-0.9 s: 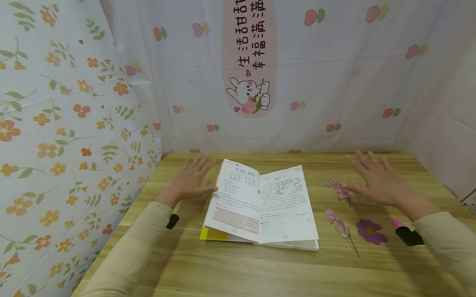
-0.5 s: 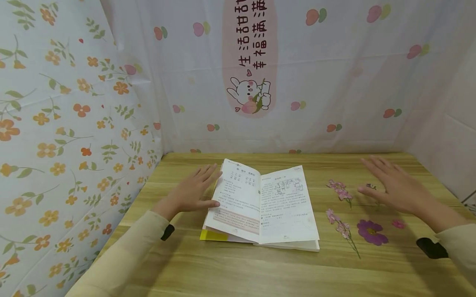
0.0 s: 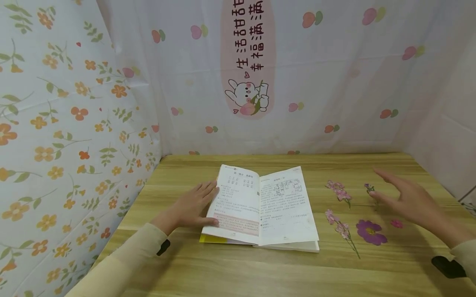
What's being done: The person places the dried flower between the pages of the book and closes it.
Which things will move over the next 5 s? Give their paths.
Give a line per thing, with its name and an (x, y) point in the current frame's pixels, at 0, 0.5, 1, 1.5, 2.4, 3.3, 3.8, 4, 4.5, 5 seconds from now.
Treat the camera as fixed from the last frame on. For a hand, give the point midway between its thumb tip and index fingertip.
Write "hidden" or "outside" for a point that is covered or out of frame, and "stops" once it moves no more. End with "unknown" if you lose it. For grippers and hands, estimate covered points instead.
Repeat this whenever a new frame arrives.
small pink dried flower: (397, 224) (397, 224) (397, 224) (396, 223) (395, 222) (384, 203) (343, 184) (320, 182) (276, 195) (268, 206)
left hand: (221, 206) (219, 213) (220, 217) stops
right hand: (378, 182) (396, 203) (408, 216) (406, 219) (399, 220) (385, 203) (347, 186) (322, 183) (279, 193) (271, 206)

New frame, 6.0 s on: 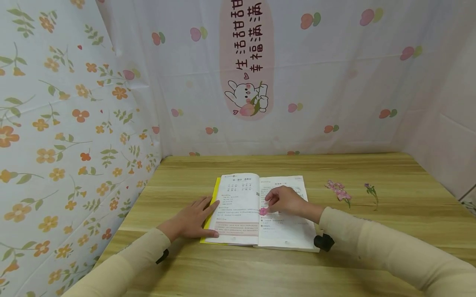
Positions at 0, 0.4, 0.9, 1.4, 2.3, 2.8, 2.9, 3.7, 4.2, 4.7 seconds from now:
right hand: (269, 207) (283, 188) (293, 183) (295, 185) (296, 180) (299, 166) (303, 164) (272, 200) (255, 208) (245, 227)

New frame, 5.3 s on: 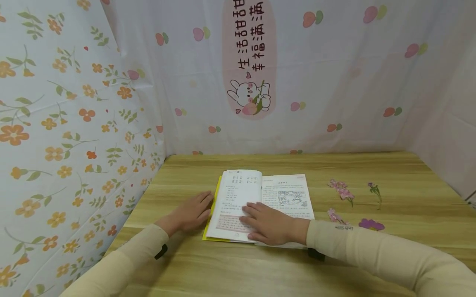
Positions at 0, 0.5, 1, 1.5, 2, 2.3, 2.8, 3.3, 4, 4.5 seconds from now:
left hand: (215, 204) (225, 208) stops
right hand: (246, 229) (244, 230) (244, 230) (252, 223) (298, 201) (331, 186) (375, 179) (381, 187) (378, 189) (378, 191)

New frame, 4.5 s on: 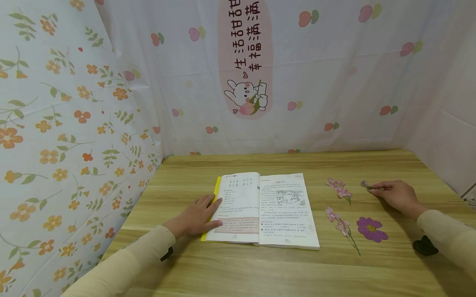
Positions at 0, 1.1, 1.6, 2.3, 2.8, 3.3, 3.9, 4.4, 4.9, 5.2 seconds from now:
small purple flower sprig with green stem: (368, 187) (346, 178) (315, 179) (279, 185) (267, 193) (265, 195) stops
right hand: (375, 190) (350, 175) (320, 178) (284, 185) (271, 194) (270, 196) (271, 194) (282, 182) (289, 179) (291, 180)

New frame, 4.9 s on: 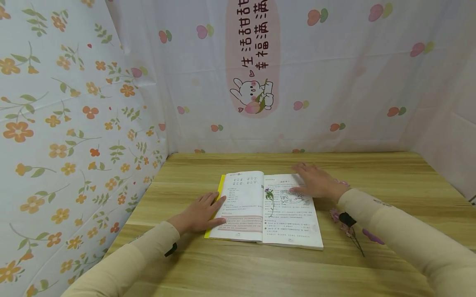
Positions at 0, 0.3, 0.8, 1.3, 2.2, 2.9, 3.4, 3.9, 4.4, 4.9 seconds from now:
right hand: (293, 179) (296, 180) (298, 182) (297, 175) (298, 157) (261, 197) (252, 218) (249, 223) (247, 225) (246, 228)

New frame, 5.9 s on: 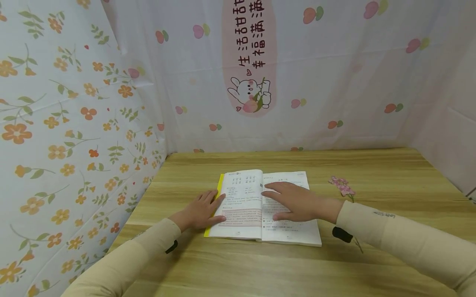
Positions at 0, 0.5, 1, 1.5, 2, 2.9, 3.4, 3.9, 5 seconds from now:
large purple dried flower: (373, 221) (373, 221) (373, 221) (373, 221) (378, 226) (377, 228) (375, 226) (366, 207) (291, 186)
right hand: (270, 207) (317, 196) (368, 198) (381, 216) (381, 222) (382, 224) (383, 221) (379, 205) (300, 181)

